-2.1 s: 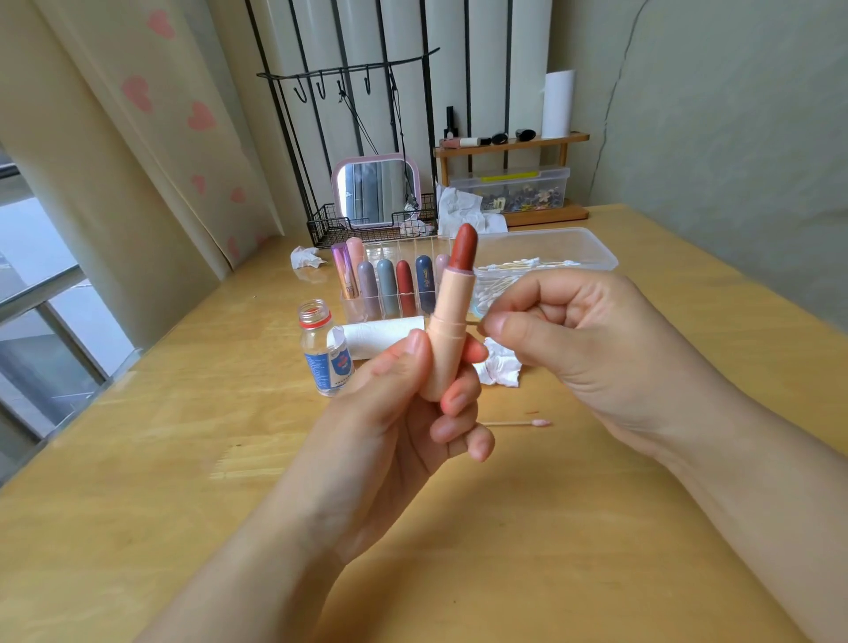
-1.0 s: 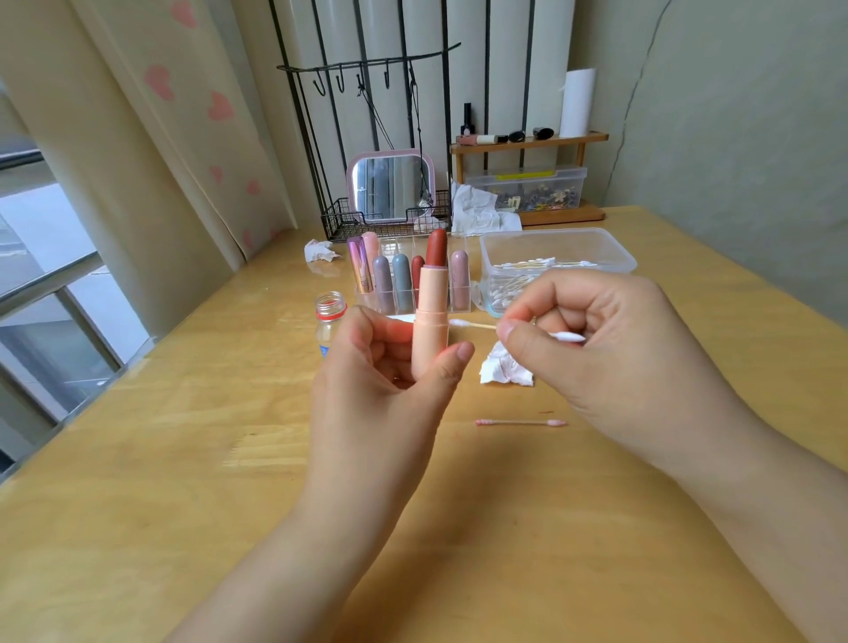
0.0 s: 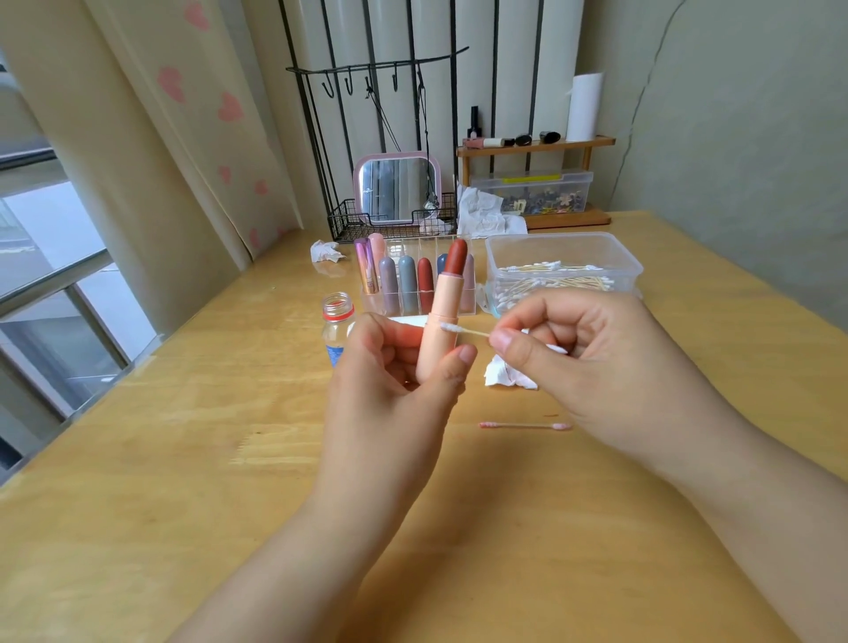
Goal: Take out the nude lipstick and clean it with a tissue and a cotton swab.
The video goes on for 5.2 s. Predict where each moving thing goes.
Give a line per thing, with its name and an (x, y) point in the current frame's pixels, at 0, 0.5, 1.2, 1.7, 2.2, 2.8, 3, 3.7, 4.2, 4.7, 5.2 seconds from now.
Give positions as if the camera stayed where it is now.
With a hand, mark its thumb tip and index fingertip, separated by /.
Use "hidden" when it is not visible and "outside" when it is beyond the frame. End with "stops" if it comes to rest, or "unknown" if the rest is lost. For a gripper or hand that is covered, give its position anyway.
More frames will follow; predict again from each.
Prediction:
nude lipstick tube: (443, 313) (396, 294) (442, 305) (454, 318) (422, 352) (438, 371) stops
nude lipstick cap: hidden (404, 357) (404, 357) (404, 357) (404, 357) (404, 357) (404, 357) (404, 357) (409, 358) (378, 367) (418, 383)
white-tipped cotton swab: (501, 338) (494, 396) (474, 446) (474, 446) (474, 446) (493, 419) (518, 390) (536, 366) (530, 366) (521, 359) (490, 377)
left hand: (487, 342)/(434, 343) (411, 317)/(414, 313) (447, 332)/(472, 330) (463, 345)/(469, 326) (431, 367)/(427, 361) (453, 386)/(448, 378) (451, 391)/(445, 382) (385, 358)/(382, 338) (380, 360)/(382, 357) (371, 362)/(355, 351) (421, 398)/(441, 366)
right hand: (484, 334)/(492, 352) (476, 391)/(482, 406) (472, 338)/(450, 346) (453, 369)/(445, 361) (494, 391)/(496, 396) (492, 407)/(499, 423) (518, 385)/(523, 397) (528, 364)/(535, 378) (527, 365)/(528, 377) (521, 357)/(524, 372) (491, 378)/(473, 377)

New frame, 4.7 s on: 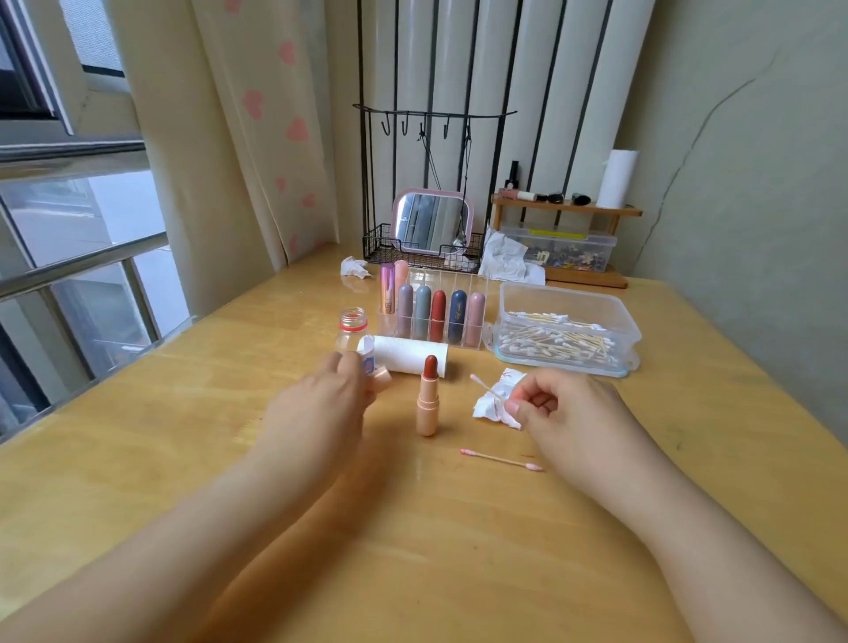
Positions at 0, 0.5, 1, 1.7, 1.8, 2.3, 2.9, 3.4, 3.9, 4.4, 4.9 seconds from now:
nude lipstick tube: (428, 396) (428, 396) (428, 396) (428, 396) (428, 396) (428, 396) (436, 383) (433, 355) (428, 358) (473, 375) (460, 397)
nude lipstick cap: (378, 381) (406, 398) (400, 407) (383, 402) (375, 406) (377, 419) hidden hidden hidden hidden (414, 392)
white-tipped cotton swab: (501, 396) (466, 405) (459, 398) (466, 416) (470, 448) (457, 462) stops
left hand: (373, 375)/(361, 363) (407, 414)/(431, 390) (397, 413)/(435, 410) (392, 403)/(400, 402) (377, 406)/(386, 394) (386, 424)/(379, 378) (447, 382)/(438, 380) (460, 368)/(450, 365) (439, 363)/(440, 363) (389, 391)/(389, 373) (436, 403)/(432, 362)
right hand: (506, 397)/(505, 410) (472, 408)/(457, 405) (470, 400)/(465, 403) (470, 415)/(468, 427) (471, 438)/(473, 453) (424, 421)/(438, 375) (426, 417)/(428, 386) (432, 372)/(430, 374) (434, 383)/(420, 383) (459, 399)/(463, 387) (455, 422)/(448, 400)

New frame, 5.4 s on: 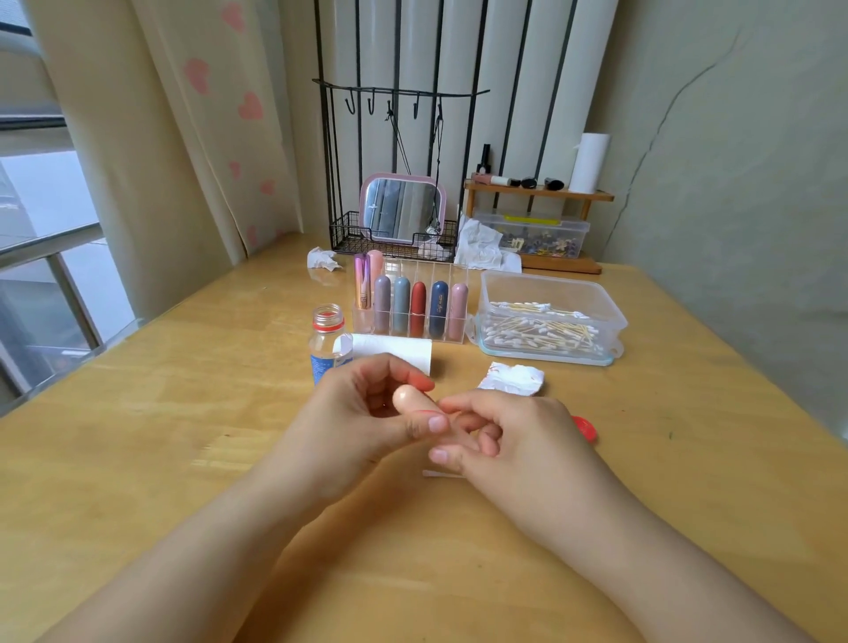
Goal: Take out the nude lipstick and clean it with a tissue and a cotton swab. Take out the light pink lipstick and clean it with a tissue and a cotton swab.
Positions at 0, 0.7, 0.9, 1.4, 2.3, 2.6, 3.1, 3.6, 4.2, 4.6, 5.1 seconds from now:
nude lipstick tube: (453, 431) (439, 279) (412, 232) (390, 253) (389, 267) stops
nude lipstick cap: (415, 403) (450, 243) (420, 205) (395, 233) (391, 248) stops
light pink lipstick tube: (375, 272) (375, 272) (375, 272) (375, 272) (371, 211) (383, 210) (460, 393) (436, 369) (433, 375) (430, 376) (471, 361)
translucent pink lipstick cap: (375, 259) (375, 259) (375, 259) (375, 259) (375, 185) (388, 157) (506, 366) (492, 415) (480, 417) stops
left hand: (454, 431)/(436, 393) (325, 237)/(312, 243) (323, 228)/(313, 229) (353, 248)/(349, 245) (331, 217)/(330, 215) (394, 215)/(381, 211) (467, 405)/(468, 399) (455, 386)/(453, 383) (450, 401)/(435, 384) (475, 393)/(420, 390) (463, 392)/(460, 379)
right hand: (428, 447)/(419, 397) (430, 266)/(436, 232) (409, 219)/(409, 202) (394, 242)/(382, 235) (380, 193)/(374, 204) (400, 194)/(399, 191) (479, 376)/(483, 375) (477, 424)/(475, 406) (521, 351)/(532, 374) (419, 406)/(421, 386) (486, 360)/(441, 352)

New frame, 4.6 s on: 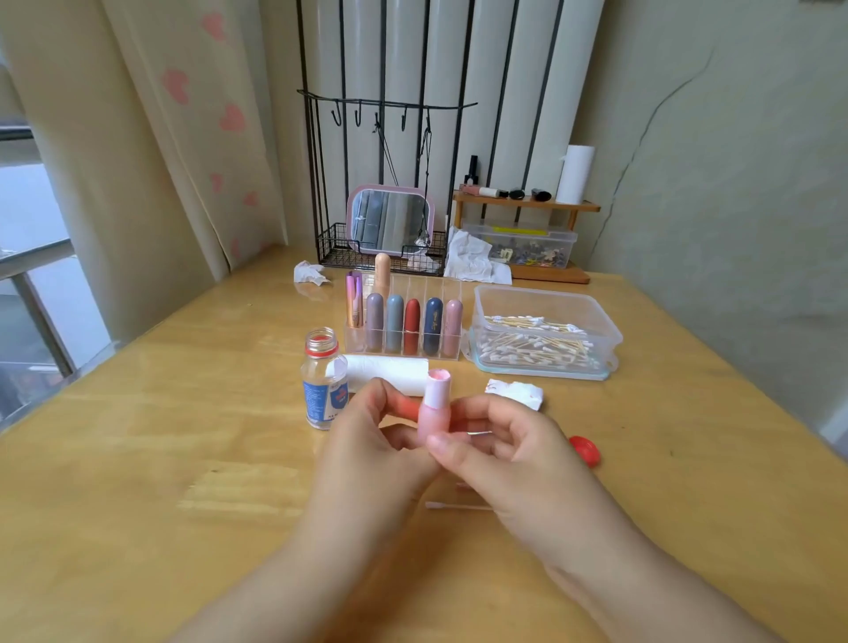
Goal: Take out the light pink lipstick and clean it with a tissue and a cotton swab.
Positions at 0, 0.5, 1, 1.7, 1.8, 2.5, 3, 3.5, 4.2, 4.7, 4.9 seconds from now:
light pink lipstick tube: (435, 408) (479, 393) (466, 414) (451, 412) (449, 409) (452, 389) (416, 367) (421, 360) (453, 378) (468, 373) (473, 370)
crumpled white tissue: (514, 395) (514, 395) (514, 395) (514, 395) (514, 395) (514, 395) (514, 395) (499, 324) (503, 390) (465, 417) (471, 414)
left hand: (482, 424)/(423, 421) (472, 427)/(466, 412) (456, 417)/(474, 394) (451, 403)/(473, 405) (454, 403)/(475, 407) (452, 395)/(485, 406) (433, 395)/(448, 398) (431, 384)/(457, 390) (465, 413)/(482, 422) (475, 442)/(488, 434) (485, 437)/(503, 427)
right hand: (423, 440)/(425, 418) (493, 391)/(445, 381) (480, 392)/(417, 392) (470, 380)/(411, 416) (446, 408)/(407, 427) (472, 394)/(407, 401) (524, 375)/(566, 418) (479, 349)/(465, 338) (492, 354)/(523, 397) (461, 383)/(437, 399) (465, 371)/(440, 404)

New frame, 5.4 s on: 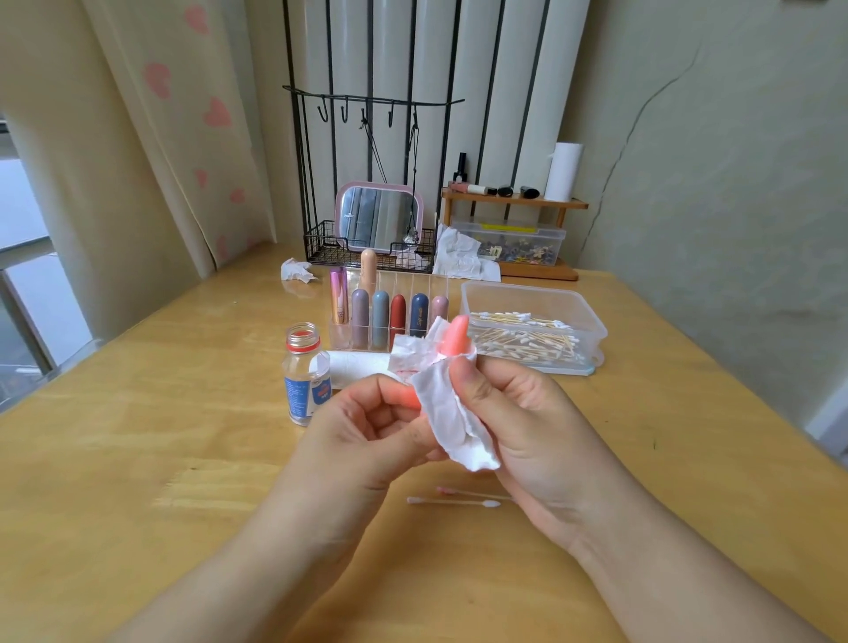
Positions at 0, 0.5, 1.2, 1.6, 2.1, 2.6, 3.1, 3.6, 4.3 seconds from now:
light pink lipstick tube: (447, 361) (450, 361) (453, 361) (454, 363) (446, 372) (430, 378) (400, 414) (396, 420) (398, 413)
translucent pink lipstick cap: (477, 465) (477, 465) (477, 465) (477, 465) (477, 465) (477, 465) (477, 465) (482, 444) (465, 427)
crumpled white tissue: (445, 400) (444, 395) (452, 393) (452, 393) (448, 394) (438, 403) (533, 418) (524, 478) (538, 480)
left hand: (453, 429)/(434, 403) (443, 418)/(445, 409) (443, 389)/(453, 417) (436, 403)/(442, 406) (467, 419)/(437, 409) (453, 418)/(431, 400) (409, 434)/(404, 427) (409, 442)/(377, 396) (476, 442)/(488, 405)
right hand: (451, 362)/(415, 389) (447, 367)/(414, 378) (461, 354)/(427, 389) (450, 355)/(422, 378) (451, 356)/(422, 380) (440, 372)/(423, 390) (518, 388)/(507, 397) (465, 442)/(463, 433) (471, 428)/(444, 395)

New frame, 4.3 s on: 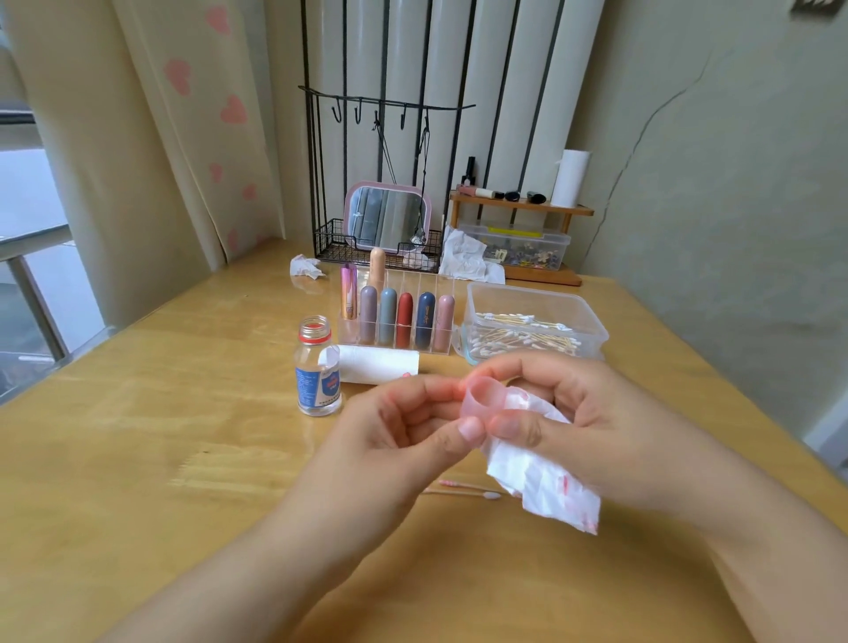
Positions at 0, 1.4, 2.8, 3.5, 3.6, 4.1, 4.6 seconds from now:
white-tipped cotton swab: (457, 493) (457, 493) (457, 493) (454, 496) (455, 496) (499, 438) (505, 430)
translucent pink lipstick cap: (482, 403) (480, 439) (464, 418) (414, 440) (406, 451) (409, 460) (403, 476)
crumpled white tissue: (541, 467) (535, 475) (527, 448) (481, 426) stops
left hand: (483, 431)/(494, 398) (477, 456)/(495, 428) (479, 431)/(472, 398) (433, 428)/(419, 425) (417, 437)/(406, 432) (427, 463)/(414, 453) (402, 420)/(365, 415)
right hand: (479, 417)/(453, 385) (491, 442)/(513, 426) (494, 411)/(513, 409) (446, 488)/(442, 478) (446, 481)/(446, 478) (500, 431)/(485, 447) (502, 424)/(490, 438)

